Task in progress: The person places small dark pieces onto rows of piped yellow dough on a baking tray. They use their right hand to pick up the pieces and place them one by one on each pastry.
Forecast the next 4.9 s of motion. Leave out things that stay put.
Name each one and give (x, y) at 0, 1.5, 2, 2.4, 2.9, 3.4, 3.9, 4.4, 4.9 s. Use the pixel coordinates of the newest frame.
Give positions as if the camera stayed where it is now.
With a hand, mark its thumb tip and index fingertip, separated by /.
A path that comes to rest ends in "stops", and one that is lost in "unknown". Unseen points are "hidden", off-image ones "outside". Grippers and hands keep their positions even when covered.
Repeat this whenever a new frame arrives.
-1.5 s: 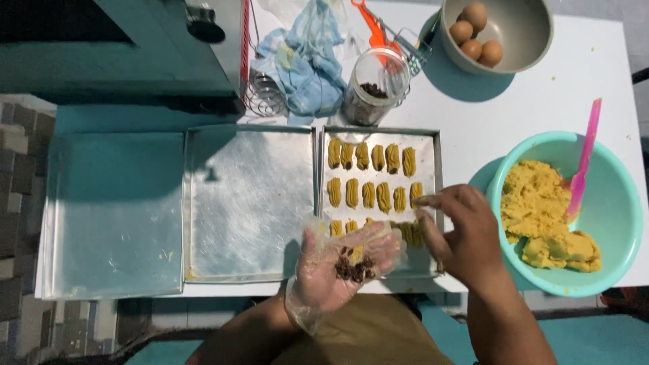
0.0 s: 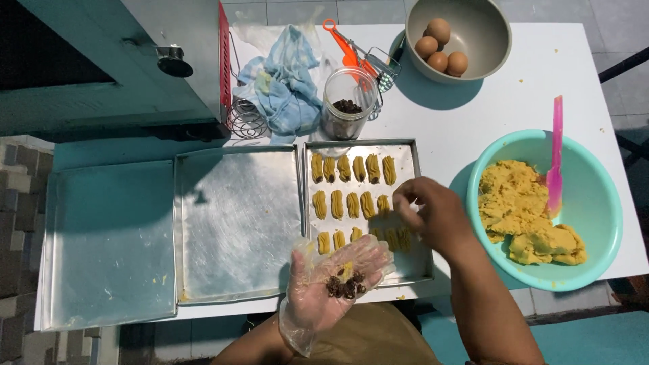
handful of dark chocolate chips: (346, 287) (341, 283) (341, 282) (334, 278) (330, 279) (326, 281) (323, 282) (319, 296) (308, 294)
left hand: (293, 252)/(370, 240) (291, 251)/(362, 236) (291, 251)/(361, 236) (283, 250)/(354, 232) (276, 250)/(345, 229) (275, 249)/(342, 228) (268, 251)/(339, 229) (274, 262)/(347, 251) (263, 261)/(338, 250)
right hand: (397, 200)/(397, 200) (402, 182)/(401, 170) (404, 182)/(402, 165) (407, 213)/(401, 207) (356, 265)/(349, 262) (352, 272)/(344, 266) (352, 255)/(349, 252) (334, 213)/(333, 211) (324, 214)/(326, 210)

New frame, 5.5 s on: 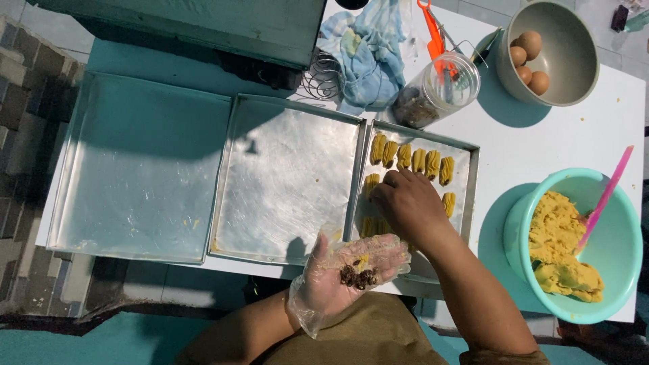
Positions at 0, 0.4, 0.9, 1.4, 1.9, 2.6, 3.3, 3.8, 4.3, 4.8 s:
handful of dark chocolate chips: (358, 278) (357, 277) (357, 279) (356, 279) (354, 278) (353, 277) (356, 269) (364, 292) (364, 296) (326, 257)
left hand: (321, 234)/(391, 240) (318, 234)/(390, 241) (320, 236)/(392, 242) (316, 238)/(389, 241) (316, 237)/(389, 240) (317, 237)/(388, 239) (309, 229)/(383, 222) (312, 254)/(388, 241) (319, 253)/(390, 246) (268, 233)/(339, 207)
right hand: (376, 200)/(378, 197) (378, 200)/(376, 194) (383, 199)/(384, 203) (377, 204)/(392, 215) (376, 194)/(383, 207) (382, 197)/(385, 197) (397, 265)/(398, 252) (386, 287)/(388, 282) (395, 282)/(400, 277) (400, 212)/(398, 203)

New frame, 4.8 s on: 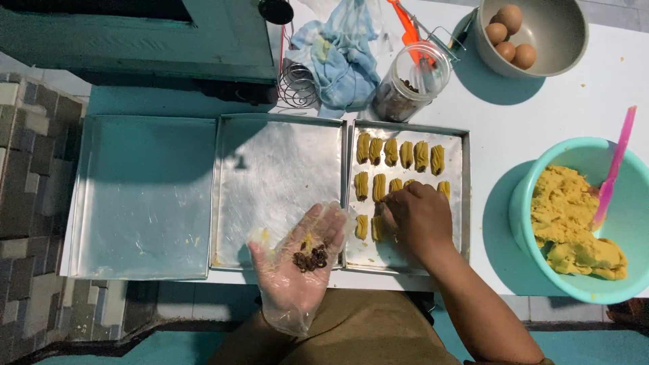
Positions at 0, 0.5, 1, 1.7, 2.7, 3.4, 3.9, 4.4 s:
handful of dark chocolate chips: (310, 259) (308, 245) (320, 245) (360, 260) (325, 253) (321, 254) (327, 253) (349, 251)
left hand: (250, 241)/(319, 208) (250, 227)/(318, 198) (263, 224)/(333, 196) (312, 222)/(395, 217) (263, 226)/(339, 198) (262, 230)/(335, 201) (268, 226)/(343, 199) (290, 219)/(366, 197)
right hand: (394, 206)/(391, 198) (385, 203)/(393, 195) (411, 199)/(416, 197) (374, 249)/(370, 239) (414, 207)/(410, 200) (403, 202)/(407, 199) (400, 203)/(406, 198) (364, 268)/(377, 253)

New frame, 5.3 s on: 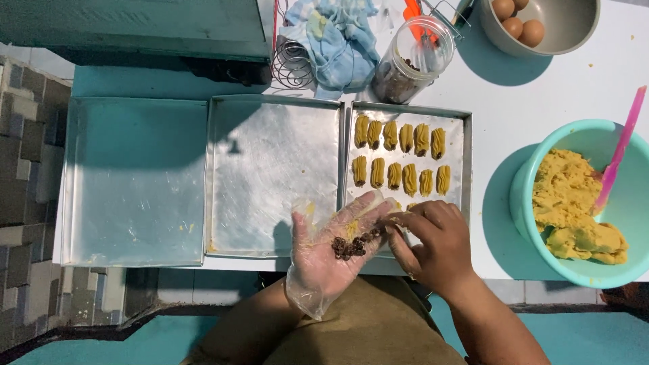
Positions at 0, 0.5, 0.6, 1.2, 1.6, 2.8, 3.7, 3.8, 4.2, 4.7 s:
handful of dark chocolate chips: (349, 247) (348, 246) (348, 246) (354, 247) (359, 250) (322, 237) (351, 237) (361, 240) (362, 245) (363, 249)
left hand: (295, 213)/(373, 195) (295, 213)/(371, 193) (295, 214)/(371, 194) (301, 215)/(375, 198) (306, 219)/(381, 201) (261, 216)/(337, 187) (289, 208)/(372, 184) (303, 207)/(385, 188) (300, 209)/(386, 191) (303, 212)/(387, 195)
right hand: (391, 227)/(390, 219) (380, 236)/(385, 228) (381, 237)/(390, 230) (395, 233)/(399, 221) (399, 230)/(405, 226) (417, 194)/(425, 194) (420, 224)/(418, 213) (397, 238)/(400, 228) (393, 239)/(390, 234) (408, 226)/(409, 224)

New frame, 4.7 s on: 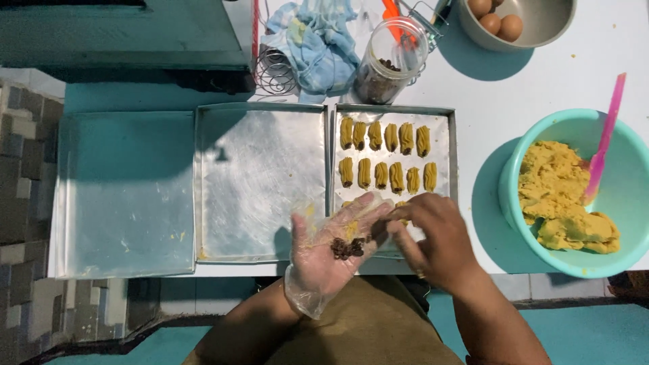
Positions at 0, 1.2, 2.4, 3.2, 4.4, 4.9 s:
handful of dark chocolate chips: (348, 248) (319, 241) (342, 251) (331, 247) (323, 244) (323, 245)
dark chocolate chip: hidden hidden hidden (459, 189) hidden (430, 189)
left hand: (286, 214)/(369, 194) (258, 216)/(336, 191) (298, 217)/(377, 201) (270, 219)/(351, 197) (258, 220)/(340, 192) (260, 222)/(339, 194)
right hand: (393, 224)/(393, 222) (418, 193)/(426, 189) (350, 254)/(352, 240) (469, 188)/(467, 195) (429, 185)/(451, 188) (437, 190)/(455, 192)

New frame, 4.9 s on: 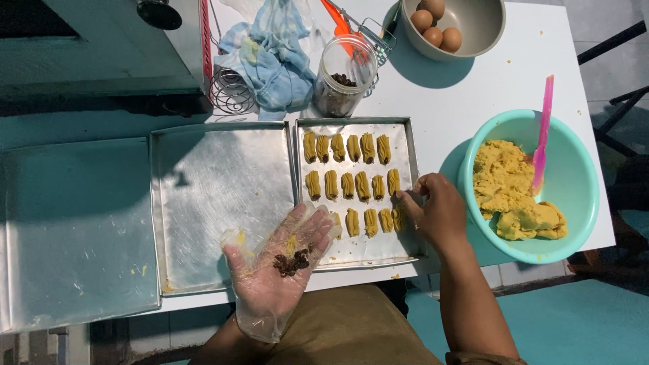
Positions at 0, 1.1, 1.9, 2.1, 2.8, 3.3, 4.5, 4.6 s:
handful of dark chocolate chips: (292, 263) (295, 272) (290, 289) (282, 287) (242, 276) (242, 275) (269, 281) (274, 280)
left hand: (224, 246)/(305, 209) (229, 253)/(311, 215) (230, 267)/(311, 231) (214, 268)/(297, 223) (164, 273)/(246, 217) (166, 271)/(246, 218) (193, 268)/(277, 221) (200, 269)/(283, 219)
right hand: (401, 194)/(419, 195) (329, 269)/(323, 254) (298, 279)/(303, 270) (327, 259)/(329, 251) (331, 244)/(329, 235) (328, 240)/(333, 235) (336, 255)/(340, 248) (328, 264)/(331, 256)

